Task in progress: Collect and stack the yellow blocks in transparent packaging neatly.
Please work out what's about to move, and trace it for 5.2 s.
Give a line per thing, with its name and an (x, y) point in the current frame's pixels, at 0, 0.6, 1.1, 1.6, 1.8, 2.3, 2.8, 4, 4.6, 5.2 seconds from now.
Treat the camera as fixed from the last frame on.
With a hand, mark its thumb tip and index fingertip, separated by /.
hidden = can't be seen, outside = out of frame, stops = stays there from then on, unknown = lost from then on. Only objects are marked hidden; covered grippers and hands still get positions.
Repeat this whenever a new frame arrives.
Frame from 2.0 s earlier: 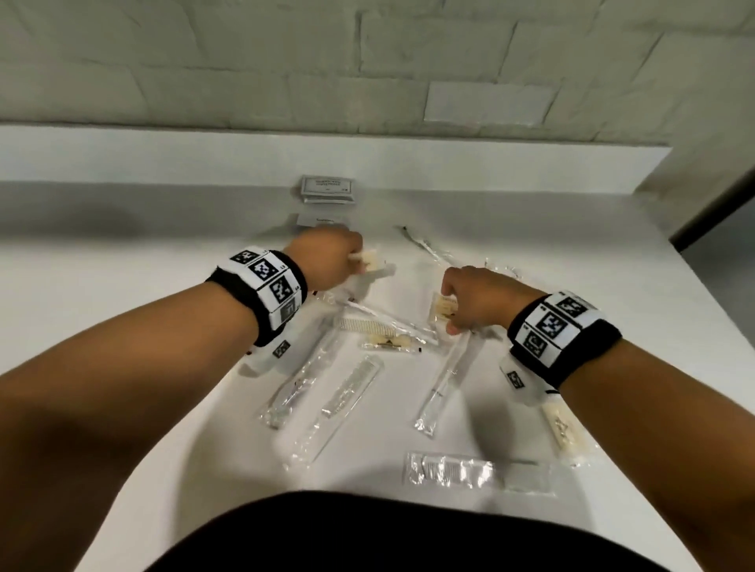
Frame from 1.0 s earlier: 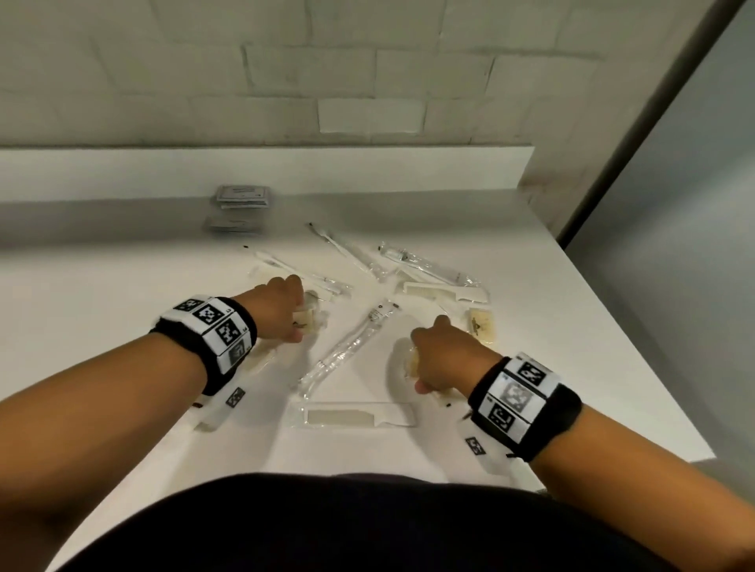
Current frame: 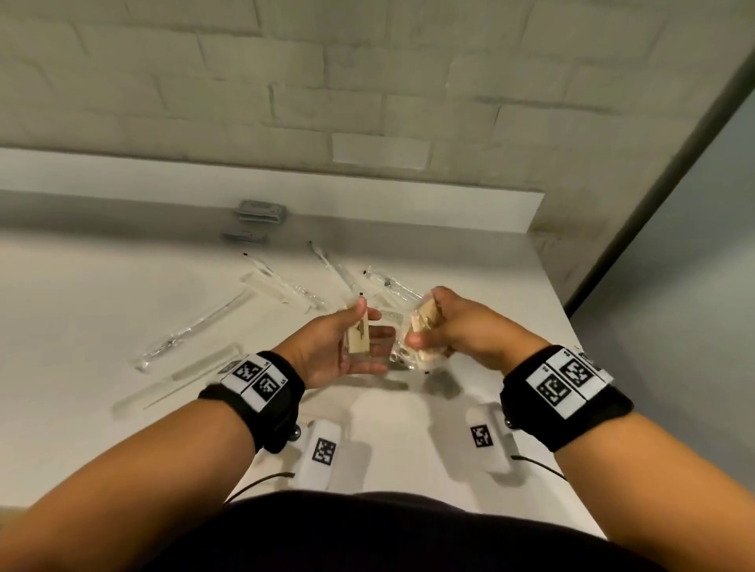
yellow block in clear wrapper: (359, 335) (358, 278) (351, 254) (345, 251) (347, 255) (326, 253) (381, 274) (349, 262) (361, 261) (346, 256)
yellow block in clear wrapper: (423, 318) (400, 275) (396, 269) (393, 262) (393, 259) (442, 262) (415, 298) (419, 398) stops
yellow block in clear wrapper: hidden hidden hidden hidden hidden hidden hidden (386, 260) (404, 288) (398, 265)
left hand: (369, 299)/(387, 318) (388, 285)/(390, 273) (388, 269)/(391, 260) (380, 261)/(381, 247) (380, 265)/(382, 249) (356, 257)/(352, 251) (409, 296)/(402, 275) (385, 267)/(390, 265) (388, 279)/(386, 269) (377, 268)/(372, 261)
right hand: (405, 347)/(416, 317) (403, 281)/(407, 290) (418, 272)/(412, 250) (398, 288)/(403, 284) (404, 274)/(413, 269) (446, 253)/(450, 249) (413, 265)/(416, 270) (392, 275)/(397, 262) (407, 259)/(406, 260) (396, 295)/(401, 281)

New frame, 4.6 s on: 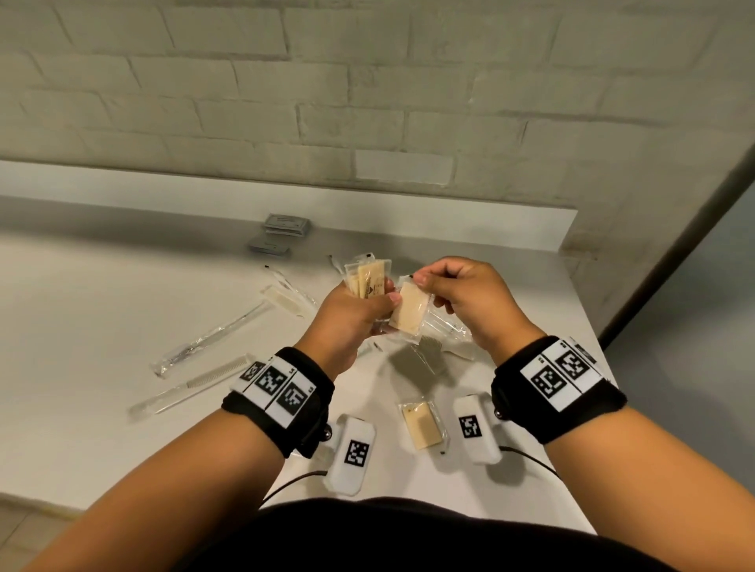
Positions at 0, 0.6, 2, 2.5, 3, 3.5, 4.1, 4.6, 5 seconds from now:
yellow block in clear wrapper: (368, 278) (353, 273) (338, 295) (336, 298) (331, 311) (370, 331) (350, 321) (347, 303) (352, 305)
yellow block in clear wrapper: (410, 308) (405, 284) (420, 425) (420, 425) (420, 425) (420, 425) hidden hidden hidden
yellow block in clear wrapper: hidden hidden (376, 309) (385, 295) (418, 336) (405, 358) (420, 424) stops
left hand: (395, 297)/(393, 288) (384, 286)/(380, 279) (370, 306)/(373, 293) (370, 306)/(373, 303) (357, 314)/(356, 312) (400, 344)/(398, 337) (380, 333)/(386, 320) (378, 319)/(381, 302) (377, 318)/(376, 302)
right hand: (415, 278)/(414, 279) (403, 315)/(409, 301) (387, 307)/(392, 309) (403, 301)/(405, 285) (423, 307)/(420, 305) (408, 339)/(407, 330) (383, 323)/(389, 317) (407, 308)/(402, 299) (398, 315)/(405, 319)

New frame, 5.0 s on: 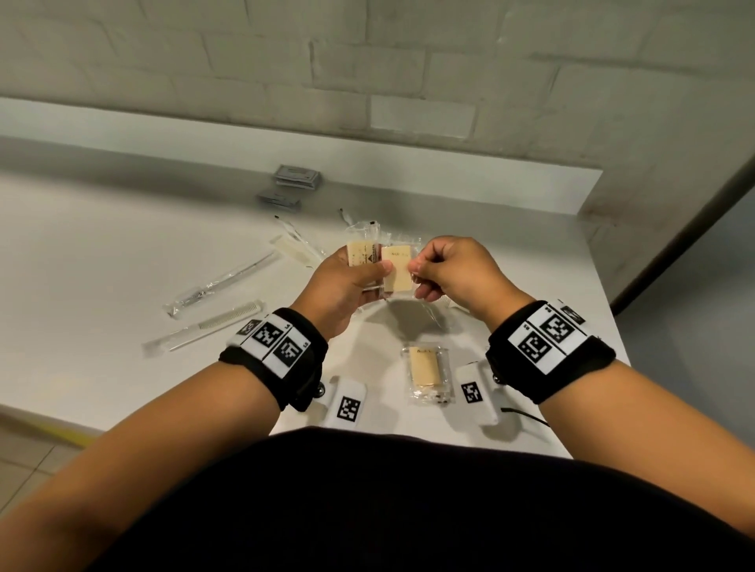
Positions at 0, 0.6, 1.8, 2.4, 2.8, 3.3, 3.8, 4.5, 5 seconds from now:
yellow block in clear wrapper: (362, 252) (341, 265) (392, 247) (410, 262) (421, 267) (427, 295) (435, 347) hidden hidden
yellow block in clear wrapper: (398, 268) (433, 296) (432, 376) (432, 376) (432, 376) (432, 376) (432, 376) hidden hidden
stack of wrapped yellow blocks: hidden hidden hidden hidden hidden hidden hidden (426, 372) (417, 336)
left hand: (388, 266)/(387, 251) (359, 255)/(365, 256) (377, 229)/(388, 242) (396, 258)/(403, 252) (378, 251)/(388, 249) (414, 284)/(415, 278) (419, 335)/(415, 328) (409, 363)/(393, 340) (410, 354)/(403, 304)
right hand: (409, 264)/(415, 268) (414, 259)/(415, 265) (409, 246)/(397, 228) (407, 236)/(412, 236) (415, 245)/(421, 248) (419, 254)/(430, 260) (434, 349)/(451, 340) (411, 381)/(415, 378) (408, 370)/(416, 325)

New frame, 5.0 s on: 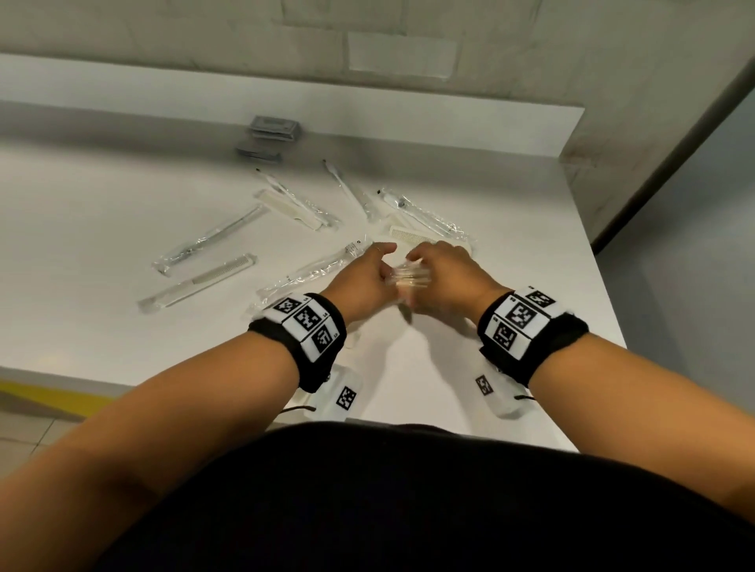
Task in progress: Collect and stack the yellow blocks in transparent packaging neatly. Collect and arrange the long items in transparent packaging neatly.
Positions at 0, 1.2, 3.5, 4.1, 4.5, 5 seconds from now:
stack of wrapped yellow blocks: (409, 277) (410, 233) hidden (326, 140) stops
toothbrush in clear wrapper: (297, 199) (297, 199) (297, 199) (297, 199) (305, 194) (236, 158)
toothbrush in clear wrapper: (350, 191) (350, 191) (350, 191) (350, 191) (343, 206) (326, 175)
left hand: (403, 293)/(394, 248) (409, 237)/(384, 211) (323, 138)/(316, 147) (314, 126)/(304, 130) (299, 198)/(312, 193) (231, 173)/(231, 169)
right hand: (402, 308)/(407, 267) (409, 249)/(406, 248) (326, 132)/(327, 123) (338, 130)/(342, 132) (348, 206)/(351, 200) (325, 199)/(338, 201)

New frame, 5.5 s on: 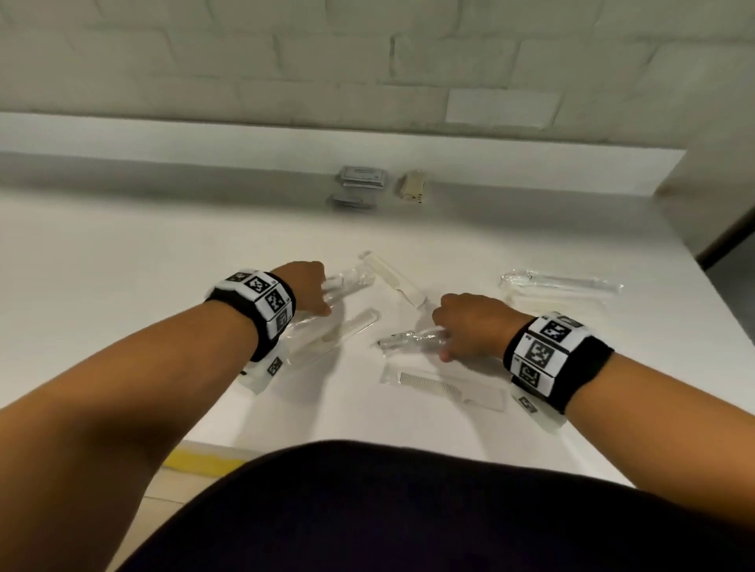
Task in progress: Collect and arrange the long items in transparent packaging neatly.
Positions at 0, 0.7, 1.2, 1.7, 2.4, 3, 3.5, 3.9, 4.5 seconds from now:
toothbrush in clear wrapper: (340, 281) (407, 243) (493, 217) (471, 233) (482, 181) (457, 234) (454, 231) (448, 220) (456, 213)
toothbrush in clear wrapper: (313, 309) (391, 262) (481, 236) (471, 244) (490, 185) (480, 248) (477, 246) (467, 222) (467, 215)
toothbrush in clear wrapper: (419, 339) (543, 283) (547, 226) (509, 230) (531, 229) (520, 205) (530, 201) stops
toothbrush in clear wrapper: (425, 343) (544, 290) (557, 243) (525, 234) (548, 247) hidden hidden hidden hidden
toothbrush in clear wrapper: (562, 283) (557, 278) (575, 222) (554, 245) (558, 188) stops
left hand: (331, 310)/(318, 283) (398, 269)/(391, 263) (510, 227)/(481, 204) (456, 225)/(458, 226) (482, 191)/(477, 180) (453, 225)/(436, 219) (464, 252)/(454, 228) (456, 233)/(450, 201) (456, 218)/(452, 207)
right hand: (439, 352)/(441, 334) (571, 301)/(572, 289) (555, 245)/(562, 230) (548, 215)/(530, 213) (528, 204)/(516, 201) (510, 228)/(508, 230) (494, 245)/(474, 229) (471, 230)/(465, 210) (480, 221)/(473, 196)

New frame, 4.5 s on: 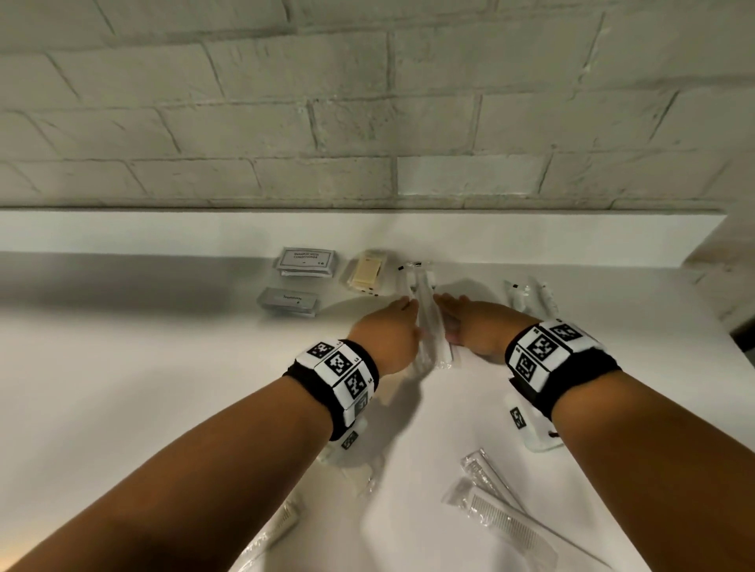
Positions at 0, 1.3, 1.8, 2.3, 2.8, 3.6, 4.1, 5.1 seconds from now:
toothbrush in clear wrapper: (419, 316) (421, 294) (417, 289) stops
toothbrush in clear wrapper: (434, 316) (440, 308) (437, 309) (440, 309) (444, 311) (441, 287) stops
toothbrush in clear wrapper: (519, 297) (487, 319) (503, 312) (477, 312) (465, 291) stops
toothbrush in clear wrapper: (547, 300) (547, 300) (547, 300) (547, 300) (547, 300) (579, 347) (523, 329) (482, 314)
left hand: (418, 327)/(414, 305) (454, 340)/(439, 323) (448, 335)/(434, 298) (444, 338)/(428, 295) (451, 361)/(433, 301) (479, 363)/(461, 300) (476, 370)/(466, 313) (475, 368)/(468, 316)
right hand: (450, 329)/(442, 289) (496, 323)/(506, 342) (489, 330)/(513, 302) (498, 314)/(478, 297) (483, 340)/(469, 303) (572, 352)/(585, 361) (546, 316)/(543, 305) (503, 308)/(486, 301)

